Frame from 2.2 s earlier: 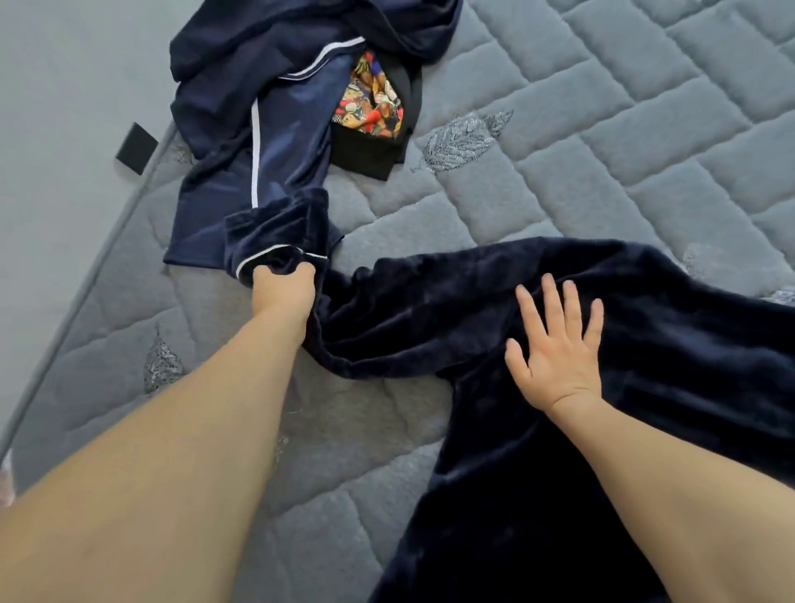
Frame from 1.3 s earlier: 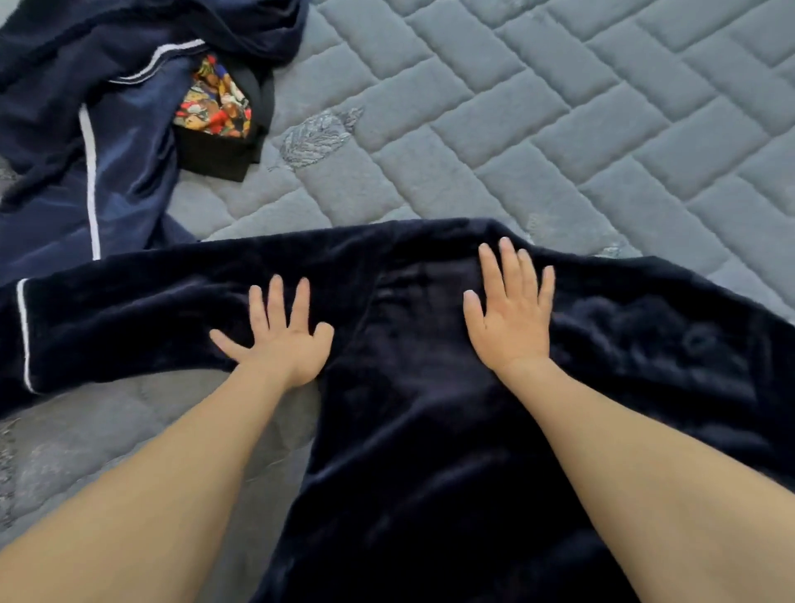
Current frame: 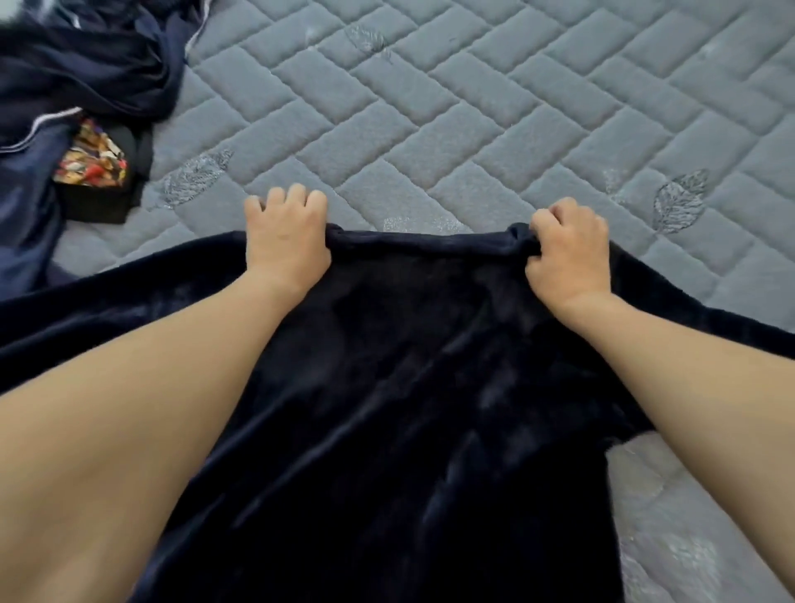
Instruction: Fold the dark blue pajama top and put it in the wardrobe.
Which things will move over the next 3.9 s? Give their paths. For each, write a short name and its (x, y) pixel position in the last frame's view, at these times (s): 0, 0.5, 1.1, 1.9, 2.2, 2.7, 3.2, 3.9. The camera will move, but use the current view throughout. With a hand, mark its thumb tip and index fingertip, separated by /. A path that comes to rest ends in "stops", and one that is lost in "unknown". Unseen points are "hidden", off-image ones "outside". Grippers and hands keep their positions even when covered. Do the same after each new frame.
dark blue velvet pajama top: (410, 398) (415, 456) (401, 441) (280, 470) (238, 441) (218, 488) (375, 450) (385, 417)
left hand: (300, 243)/(310, 226) (328, 324)/(317, 311) (355, 337)/(329, 292) (28, 442)/(3, 430) outside outside (501, 418)/(495, 422) (700, 441)/(707, 395)
right hand: (550, 259)/(547, 244) (464, 339)/(482, 301) (439, 352)/(457, 306) (125, 385)/(129, 330) (140, 396)/(142, 347) (150, 391)/(140, 367) (580, 324)/(533, 347) outside

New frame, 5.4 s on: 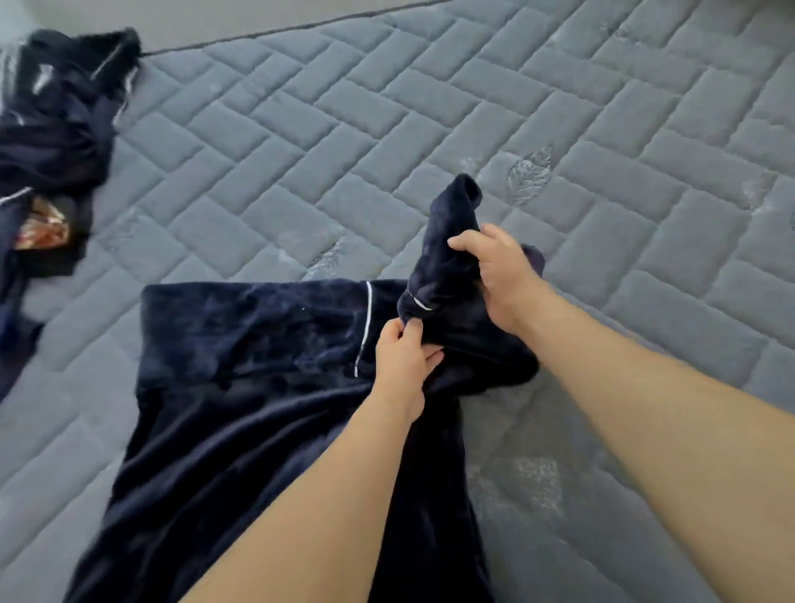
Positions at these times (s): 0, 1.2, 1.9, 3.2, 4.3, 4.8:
dark blue velvet pajama top: (286, 416) (305, 438) (323, 420) (282, 458) (313, 380) (309, 371)
left hand: (417, 318)/(427, 320) (132, 362)/(118, 363) (238, 331)/(198, 303) outside/(337, 598) (137, 352)/(133, 325) (101, 304)/(90, 301)
right hand: (446, 242)/(456, 245) (333, 324)/(378, 294) (352, 342)/(380, 304) (433, 569)/(435, 570) (430, 348)/(415, 346) (418, 306)/(457, 322)

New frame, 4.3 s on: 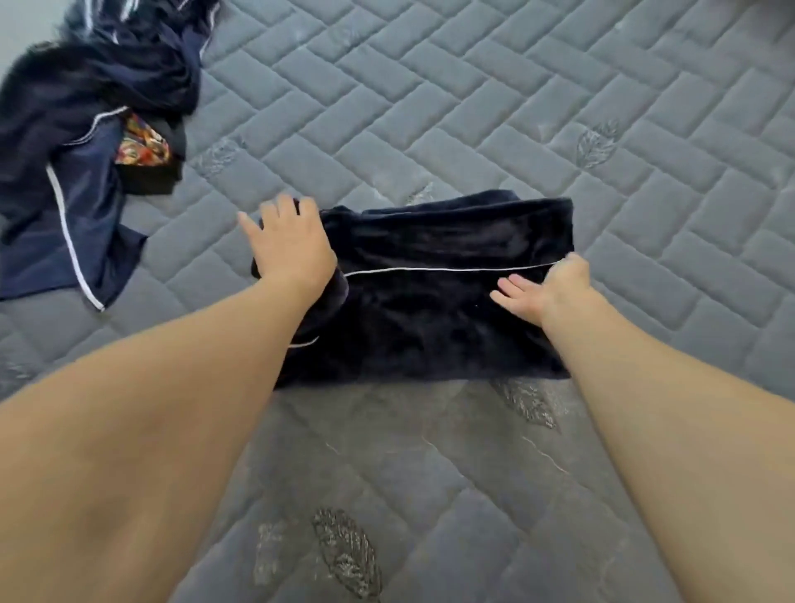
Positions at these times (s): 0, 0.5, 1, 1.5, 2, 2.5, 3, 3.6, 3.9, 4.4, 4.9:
dark blue velvet pajama top: (429, 292) (400, 286) (408, 293) (398, 288) (387, 286) (347, 298) (1, 165) (401, 354) (539, 421) (453, 381) (455, 374)
left hand: (308, 243)/(300, 221) (254, 206)/(237, 205) (321, 238)/(308, 230) (312, 242)/(299, 235) (254, 206)/(231, 208) (280, 297)/(285, 306) outside (490, 434)/(457, 395) (684, 520)/(645, 468) (400, 329)/(400, 329) (388, 321)/(386, 342)
right hand: (557, 258)/(528, 264) (516, 239)/(546, 257) (392, 240)/(407, 224) (394, 239)/(407, 231) (400, 211)/(400, 190) (252, 270)/(276, 256) outside (530, 351)/(506, 342) (701, 419)/(653, 411) (477, 274)/(479, 281) (481, 273)/(481, 287)

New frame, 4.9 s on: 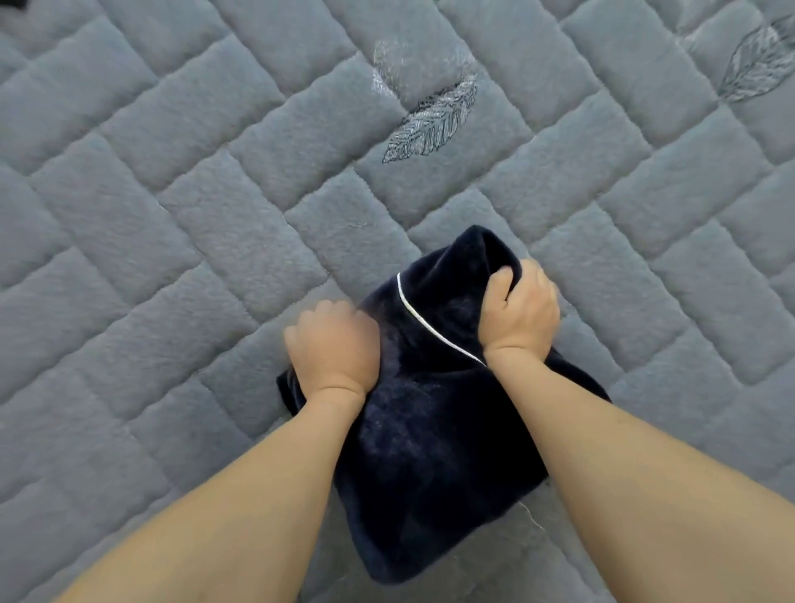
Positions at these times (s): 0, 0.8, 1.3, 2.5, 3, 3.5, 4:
dark blue velvet pajama top: (435, 410) (429, 396) (458, 483) hidden hidden hidden hidden
left hand: (356, 312)/(350, 336) (360, 307)/(350, 330) (403, 412)/(372, 431) unknown
right hand: (510, 268)/(504, 281) (505, 255)/(503, 284) (527, 492)/(510, 437) unknown

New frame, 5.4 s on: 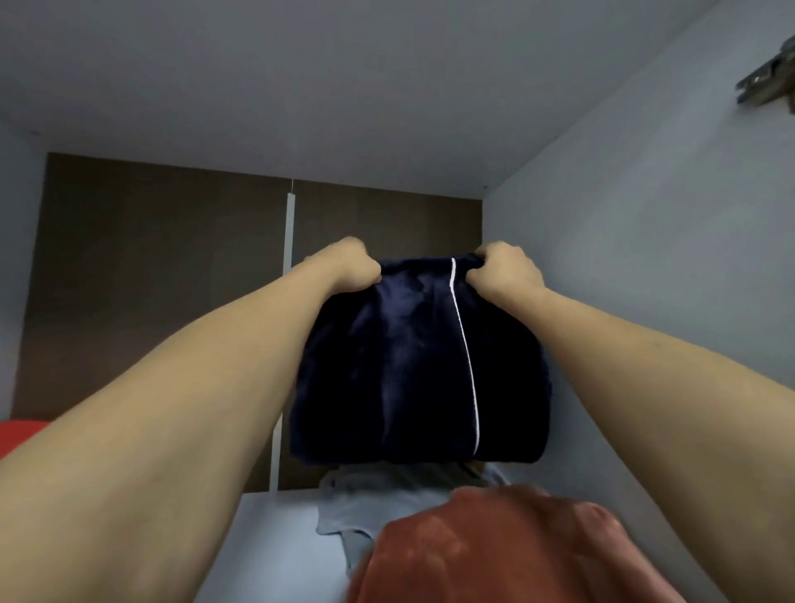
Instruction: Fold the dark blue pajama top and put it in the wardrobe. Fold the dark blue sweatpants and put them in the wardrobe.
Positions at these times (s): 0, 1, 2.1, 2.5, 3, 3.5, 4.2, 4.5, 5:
dark blue velvet pajama top: (420, 363) (430, 459) (491, 599) (491, 599) (491, 599) hidden hidden hidden hidden
left hand: (375, 279)/(364, 278) (428, 407)/(419, 404) (408, 375)/(396, 336) (498, 425)/(483, 334) unknown
right hand: (478, 275)/(473, 269) (460, 408)/(462, 406) (493, 386)/(500, 354) (716, 499)/(699, 372) unknown

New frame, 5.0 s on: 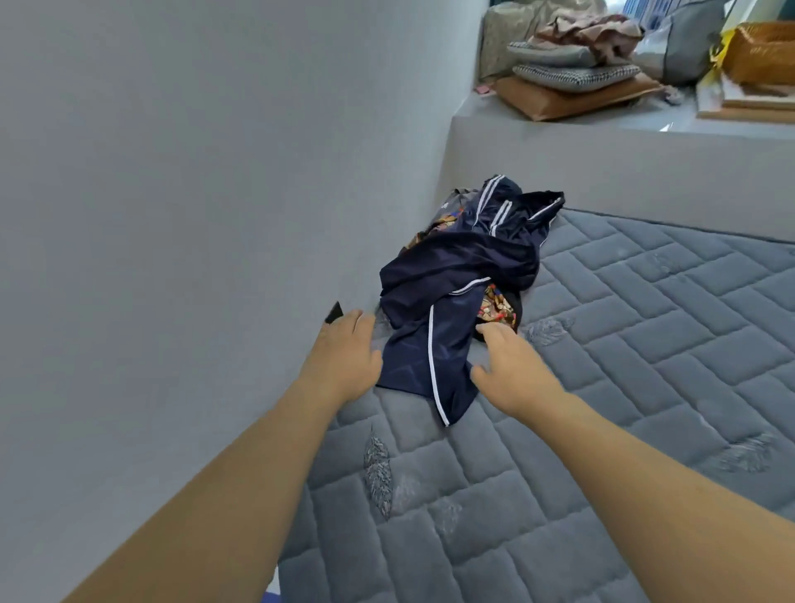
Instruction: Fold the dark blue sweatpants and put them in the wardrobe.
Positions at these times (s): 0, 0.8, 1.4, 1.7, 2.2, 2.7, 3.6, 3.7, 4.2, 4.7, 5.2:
dark blue sweatpants with white stripes: (435, 342) (435, 342) (442, 357) (503, 421) (528, 510) (565, 569) (553, 515) (557, 510) (561, 482) (558, 487) (599, 536)
dark blue sweatpants with white stripes: (466, 259) (466, 259) (466, 259) (466, 259) (466, 259) (466, 259) (466, 259) (466, 259) (509, 356) (517, 373) (517, 373)
left hand: (374, 348)/(369, 314) (418, 400)/(417, 379) (410, 410)/(414, 407) (476, 580)/(471, 594) (474, 539)/(468, 508) (508, 563)/(503, 563) (534, 458)/(541, 452) (537, 463)/(544, 462) (519, 404)/(522, 364) (502, 406)/(495, 393) (558, 488)/(553, 483)
right hand: (477, 360)/(479, 325) (452, 407)/(461, 385) (489, 429)/(478, 425) (590, 591)/(588, 590) (606, 580)/(618, 557) outside (574, 482)/(575, 446) (591, 488)/(580, 454) (603, 463)/(614, 449) (592, 436)/(606, 428) (705, 544)/(704, 541)

